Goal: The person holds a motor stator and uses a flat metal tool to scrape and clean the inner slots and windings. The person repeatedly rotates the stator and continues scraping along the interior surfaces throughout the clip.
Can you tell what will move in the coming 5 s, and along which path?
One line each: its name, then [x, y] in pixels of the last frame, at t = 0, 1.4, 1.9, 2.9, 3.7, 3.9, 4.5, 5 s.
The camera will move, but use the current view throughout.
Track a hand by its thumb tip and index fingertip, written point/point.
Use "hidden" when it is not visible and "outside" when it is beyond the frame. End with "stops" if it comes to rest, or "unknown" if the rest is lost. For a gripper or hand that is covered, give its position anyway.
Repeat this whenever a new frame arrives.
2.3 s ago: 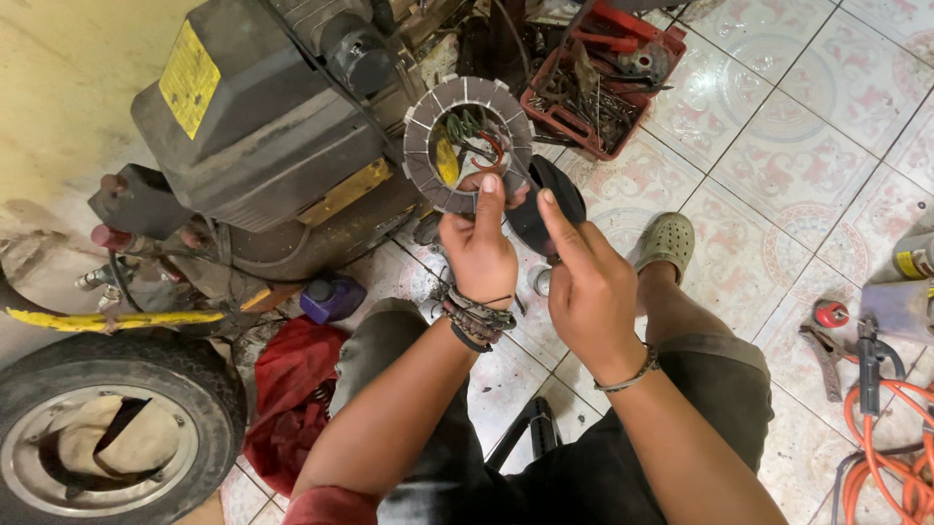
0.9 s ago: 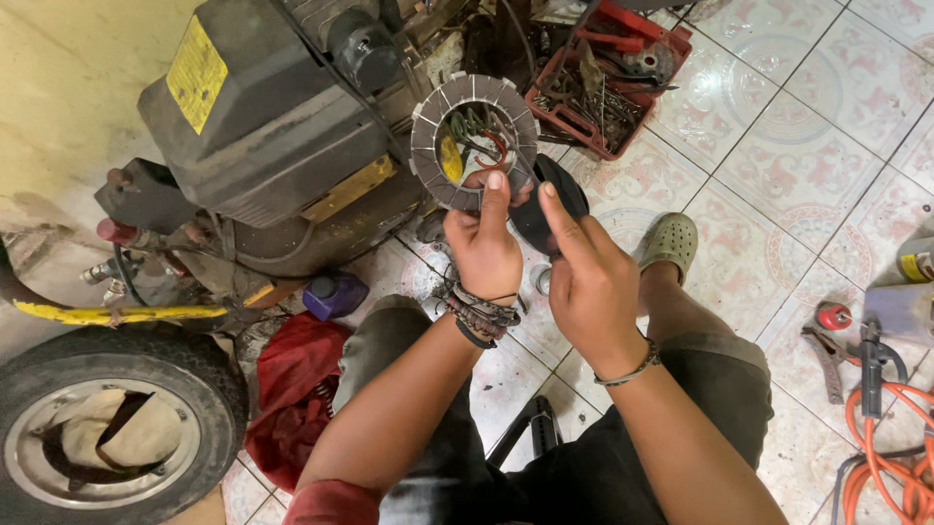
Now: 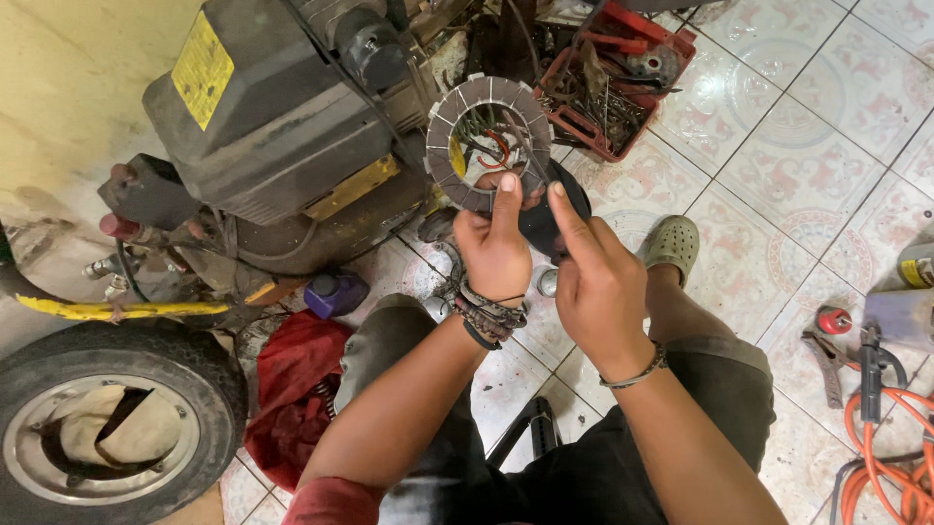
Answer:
gray-brown slotted ring (stator / clutch plate): [489, 143] [486, 141] [492, 146] [477, 142] [492, 146] [495, 145] [498, 149] [449, 102]
thin flat metal scraping tool: [543, 171] [541, 174] [544, 170] [537, 181] [540, 171] [542, 174] [544, 171] [565, 176]
left hand: [514, 181]/[528, 188] [500, 198]/[508, 207] [511, 188]/[524, 200] [498, 177]/[509, 185] [511, 179]/[524, 188] [510, 184]/[521, 192] [515, 188]/[528, 195] [452, 168]/[461, 172]
right hand: [583, 248]/[553, 190] [583, 252]/[553, 193] [583, 245]/[553, 187] [582, 256]/[546, 197] [581, 246]/[548, 188] [585, 247]/[552, 188] [586, 247]/[552, 186] [610, 251]/[581, 197]

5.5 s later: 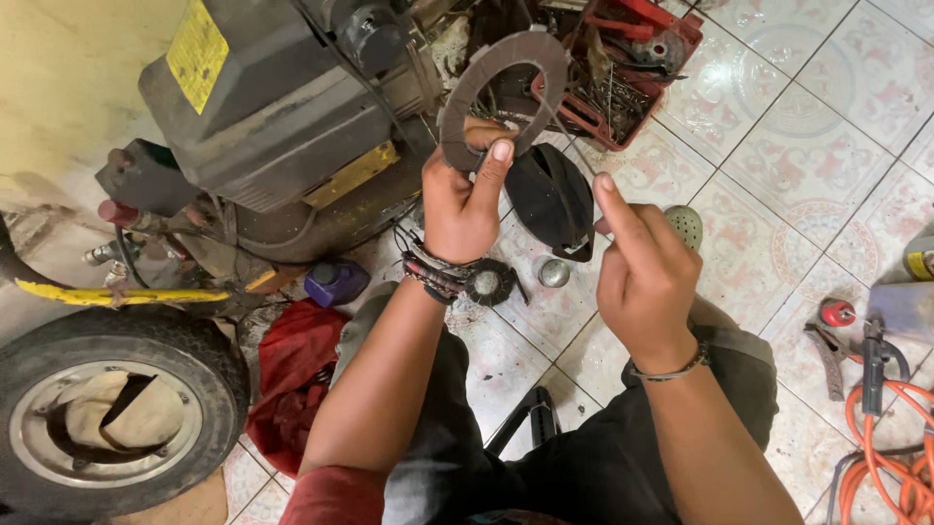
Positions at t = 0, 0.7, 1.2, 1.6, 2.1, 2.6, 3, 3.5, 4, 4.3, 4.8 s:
gray-brown slotted ring (stator / clutch plate): [504, 99] [477, 101] [471, 104] [458, 104] [488, 129] [461, 120] [481, 126] [424, 89] [430, 93] [441, 106] [459, 122]
thin flat metal scraping tool: [587, 166] [542, 163] [541, 162] [535, 169] [535, 152] [527, 168] [532, 157] [530, 172] [528, 174] [529, 177] [527, 169]
left hand: [501, 143]/[513, 145] [479, 173]/[487, 175] [480, 172]/[490, 175] [475, 157]/[488, 160] [483, 156]/[499, 163] [480, 151]/[497, 158] [495, 158]/[508, 162] [447, 137]/[461, 145] [453, 131]/[465, 139] [462, 148]/[475, 156] [477, 152]/[491, 158]
right hand: [635, 231]/[601, 185] [588, 237]/[555, 178] [582, 236]/[553, 174] [578, 242]/[545, 184] [573, 228]/[543, 167] [572, 243]/[538, 185] [570, 230]/[543, 173] [577, 247]/[543, 194] [578, 247]/[540, 195] [581, 251]/[542, 195] [574, 242]/[538, 182]

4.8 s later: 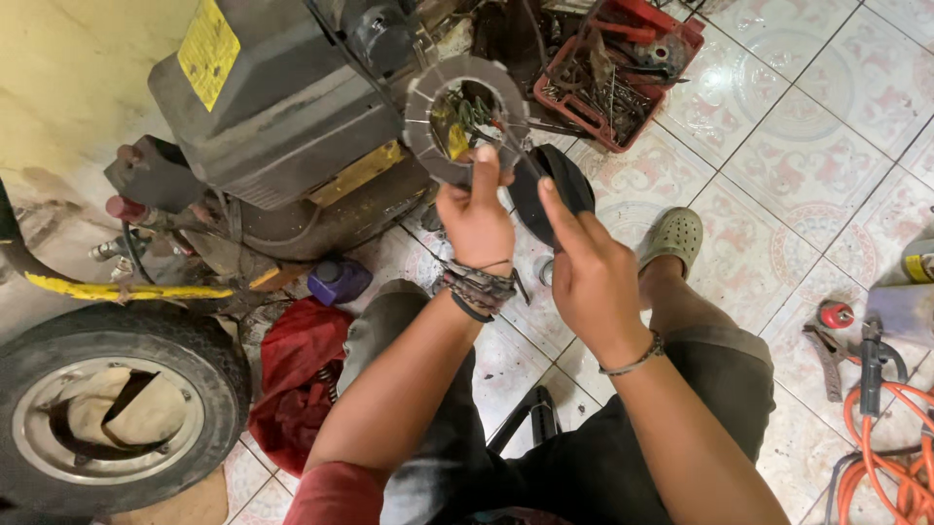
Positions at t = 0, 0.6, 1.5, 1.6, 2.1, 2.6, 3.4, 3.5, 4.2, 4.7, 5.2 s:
gray-brown slotted ring (stator / clutch plate): [466, 121] [460, 119] [432, 88] [443, 91] [440, 91] [453, 109] [474, 124] [465, 120] [423, 89] [431, 90] [456, 106]
left hand: [483, 151]/[497, 158] [481, 157]/[496, 166] [449, 129]/[463, 138] [463, 132]/[477, 140] [464, 134]/[479, 145] [471, 145]/[489, 159] [485, 152]/[503, 161] [482, 153]/[497, 160] [447, 134]/[461, 144] [457, 130]/[473, 142] [481, 144]/[494, 153]
right hand: [577, 241]/[544, 181] [567, 240]/[537, 183] [594, 253]/[561, 195] [595, 253]/[562, 196] [586, 254]/[553, 198] [580, 252]/[545, 197] [573, 237]/[542, 181] [569, 243]/[539, 188] [579, 250]/[546, 197] stops

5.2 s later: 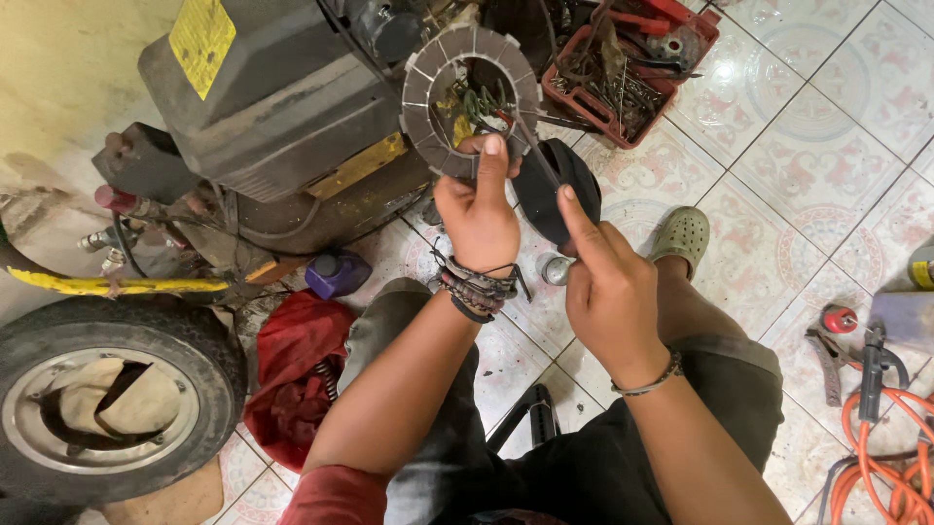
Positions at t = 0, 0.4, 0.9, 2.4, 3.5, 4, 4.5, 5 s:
gray-brown slotted ring (stator / clutch plate): [470, 102] [495, 116] [459, 105] [502, 91] [466, 76] [460, 77] [499, 109] [413, 81]
thin flat metal scraping tool: [550, 172] [555, 159] [545, 178] [566, 166] [560, 164] [553, 168] [554, 148] [530, 193]
left hand: [495, 142]/[508, 152] [515, 152]/[532, 164] [481, 135]/[499, 140] [505, 133]/[515, 157] [487, 122]/[502, 129] [482, 122]/[500, 129] [524, 149]/[535, 156] [441, 119]/[462, 126]
right hand: [592, 254]/[562, 195] [594, 241]/[566, 182] [590, 260]/[558, 199] [621, 240]/[581, 187] [602, 242]/[576, 189] [597, 245]/[569, 191] [588, 223]/[564, 165] [584, 265]/[546, 214]

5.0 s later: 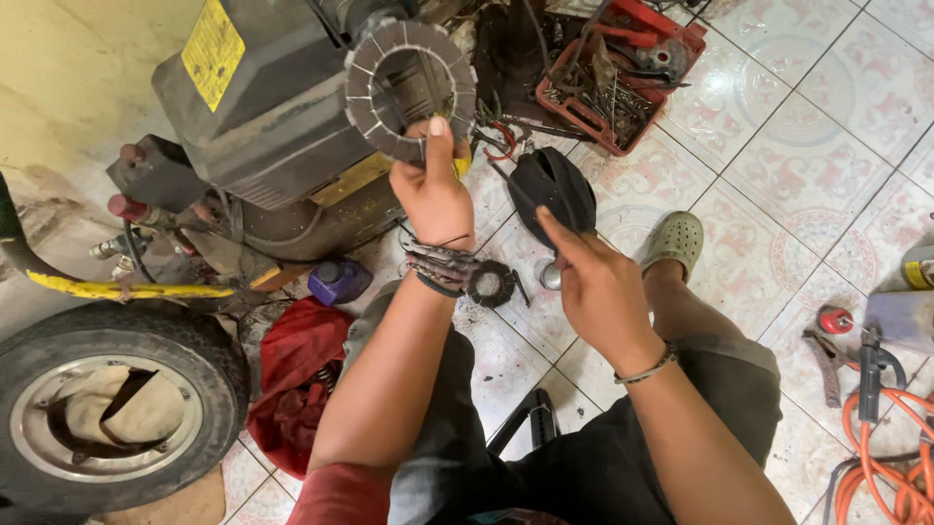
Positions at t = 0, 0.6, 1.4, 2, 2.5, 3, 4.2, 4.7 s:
gray-brown slotted ring (stator / clutch plate): [410, 90] [457, 82] [454, 89] [454, 90] [465, 104] [419, 83] [488, 95] [494, 101]
thin flat metal scraping tool: [522, 194] [554, 169] [552, 173] [547, 175] [544, 175] [553, 174] stops
left hand: [437, 126]/[458, 133] [476, 127]/[481, 132] [477, 127]/[489, 136] [479, 131]/[494, 144] [487, 143]/[500, 152] [444, 133]/[456, 140] [494, 137]/[499, 161] [500, 139]/[493, 179]
right hand: [576, 262]/[538, 214] [604, 239]/[570, 192] [601, 244]/[569, 195] [595, 249]/[560, 194] [585, 248]/[554, 193] [601, 250]/[568, 197] [616, 244]/[576, 197] [613, 243]/[578, 191]

